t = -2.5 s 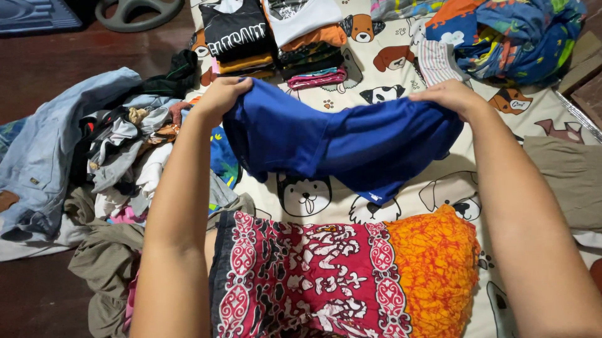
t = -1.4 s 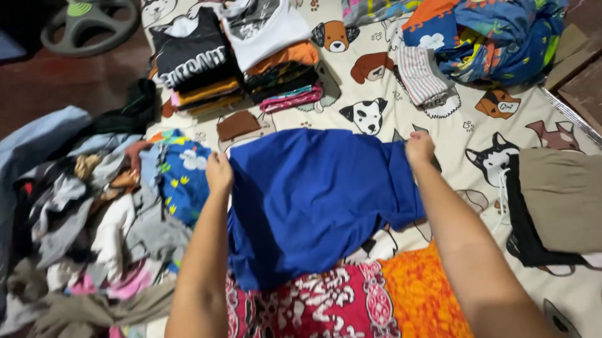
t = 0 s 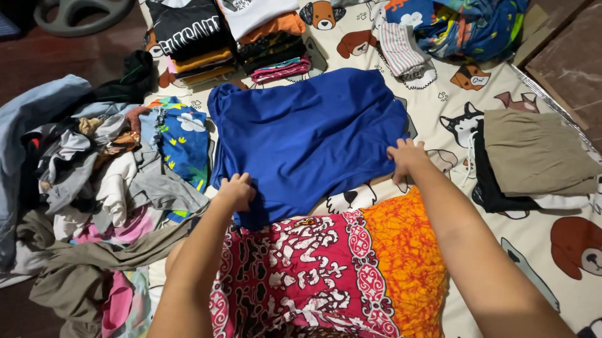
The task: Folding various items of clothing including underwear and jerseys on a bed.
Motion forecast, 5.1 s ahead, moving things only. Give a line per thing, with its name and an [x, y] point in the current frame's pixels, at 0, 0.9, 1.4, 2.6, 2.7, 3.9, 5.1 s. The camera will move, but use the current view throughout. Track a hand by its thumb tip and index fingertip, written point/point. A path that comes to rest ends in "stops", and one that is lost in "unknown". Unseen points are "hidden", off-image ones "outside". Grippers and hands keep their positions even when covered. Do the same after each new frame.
royal blue t-shirt: [309, 146] [301, 140] [312, 134] [317, 155] [320, 153] [332, 125] [326, 126]
left hand: [247, 215]/[251, 200] [217, 176]/[219, 174] [207, 159]/[213, 159] [249, 120]/[240, 117] [246, 114]/[237, 111] [233, 162]/[224, 161] [262, 163]/[263, 136]
right hand: [397, 177]/[391, 156] [394, 129]/[399, 129] [415, 115]/[420, 115] [393, 101]/[396, 97] [398, 95]/[404, 86] [302, 149]/[303, 157] [302, 156]/[299, 136]

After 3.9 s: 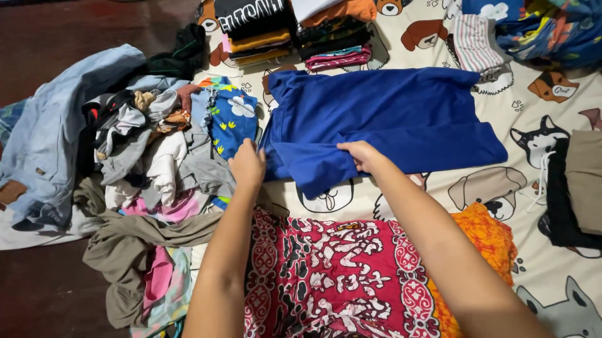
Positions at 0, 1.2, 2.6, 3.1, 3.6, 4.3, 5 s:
royal blue t-shirt: [376, 124] [369, 124] [356, 144] [372, 148] [361, 147] [360, 144] [350, 157]
left hand: [264, 150]/[254, 148] [295, 156]/[300, 127] [296, 108]/[300, 90] [282, 127]/[258, 117] [259, 108]/[254, 102] [279, 138]/[283, 126] [337, 153]/[347, 137]
right hand: [337, 145]/[337, 153] [337, 153]/[338, 132] [392, 108]/[394, 90] [343, 115]/[339, 99] [356, 111]/[357, 100] [364, 149]/[357, 135] [436, 117]/[437, 117]

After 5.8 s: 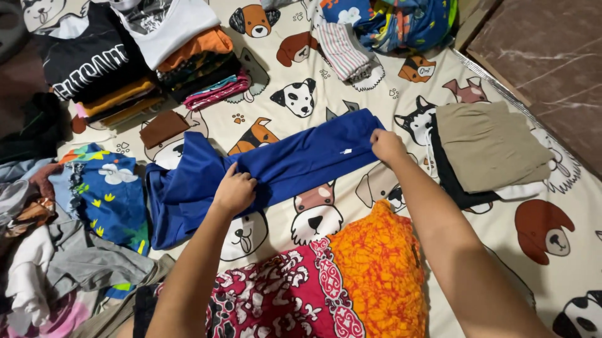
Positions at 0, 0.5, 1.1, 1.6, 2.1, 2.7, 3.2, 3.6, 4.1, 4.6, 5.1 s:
royal blue t-shirt: [273, 174] [277, 173] [275, 176] [282, 170] [293, 164] [297, 167] [297, 170] [298, 169] [298, 168] [292, 166] [293, 171]
left hand: [253, 194]/[253, 187] [273, 184]/[267, 179] [293, 179]/[278, 152] [250, 165]/[239, 149] [206, 186]/[206, 185] [186, 181]/[173, 166] [168, 167]/[173, 174] [161, 169]/[169, 174] [189, 176]/[187, 186] [214, 210]/[204, 210] [207, 219]/[203, 204]
right hand: [377, 144]/[373, 142] [381, 131]/[385, 123] [343, 138]/[351, 121] [298, 148]/[299, 140] [246, 168]/[244, 163] [268, 152]/[268, 145] [260, 164]/[260, 144] [260, 163]/[260, 143] [248, 172]/[244, 157] [230, 195]/[227, 193] [242, 193]/[233, 187]

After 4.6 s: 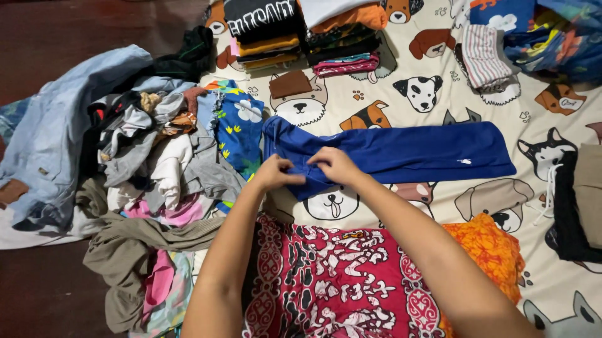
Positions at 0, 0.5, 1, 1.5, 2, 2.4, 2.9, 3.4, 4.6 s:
royal blue t-shirt: [386, 155] [392, 159] [388, 167] [394, 155] [390, 162] [386, 161] [390, 171] [386, 164] [383, 168]
left hand: [299, 173]/[288, 170] [295, 178]/[294, 163] [297, 155]/[290, 147] [302, 135]/[294, 120] [299, 152]/[283, 150] [287, 152]/[278, 148] [288, 142]/[276, 134] [312, 152]/[299, 133] [324, 170]/[318, 147]
right hand: [317, 164]/[314, 161] [337, 164]/[331, 156] [308, 189]/[312, 170] [344, 154]/[351, 132] [338, 151]/[336, 154] [340, 153]/[339, 150] [332, 144]/[339, 145] [328, 155]/[339, 157] [323, 172]/[325, 145]

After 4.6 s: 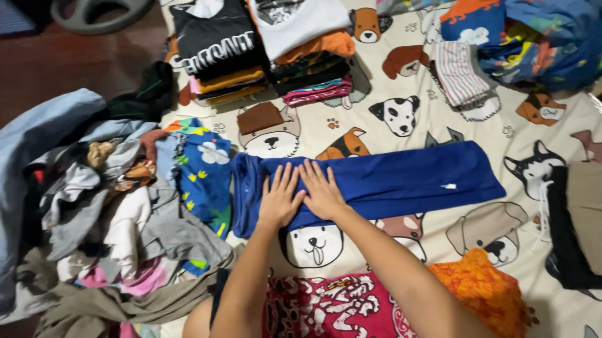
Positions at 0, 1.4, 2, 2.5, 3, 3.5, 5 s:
royal blue t-shirt: [365, 186] [374, 196] [360, 195] [350, 186] [344, 202] [320, 208] [277, 205]
left hand: [304, 193]/[296, 168] [375, 188]/[363, 164] [409, 188]/[402, 164] [361, 152]/[363, 153] [367, 193]/[363, 170] [355, 197]/[345, 171] [283, 198]/[263, 173]
right hand: [303, 194]/[303, 166] [396, 184]/[404, 161] [454, 169]/[465, 173] [392, 161]/[387, 144] [365, 190]/[362, 167] [383, 182]/[385, 178] [297, 186]/[327, 165]

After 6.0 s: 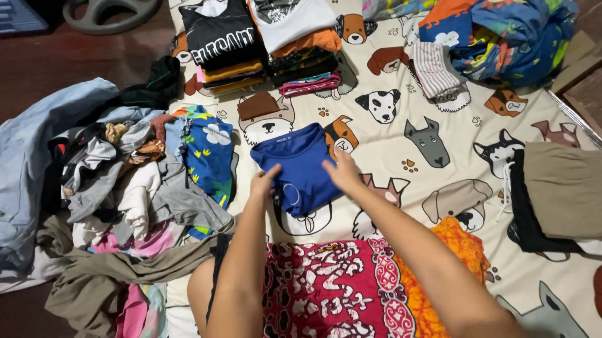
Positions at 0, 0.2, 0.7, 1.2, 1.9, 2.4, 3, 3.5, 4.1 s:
royal blue t-shirt: [298, 171] [301, 177] [364, 144] [365, 69] [374, 72] stops
light grey jersey with black and red trim: [89, 158] [89, 158] [89, 158] [89, 158] [89, 158] [89, 158] [89, 158] [89, 158] [161, 145]
left hand: [279, 166]/[269, 171] [294, 185]/[279, 175] [340, 155]/[326, 131] [354, 83]/[333, 71] [356, 131]/[350, 112] [319, 158]/[309, 131] [196, 183]/[165, 153] [132, 192]/[116, 187] [285, 149]/[273, 120]
right hand: [323, 163]/[335, 146] [318, 174]/[324, 170] [378, 154]/[375, 140] [373, 80]/[393, 53] [357, 130]/[367, 115] [321, 146]/[332, 119] [200, 174]/[197, 139] [162, 198]/[154, 163] [242, 153]/[236, 137]

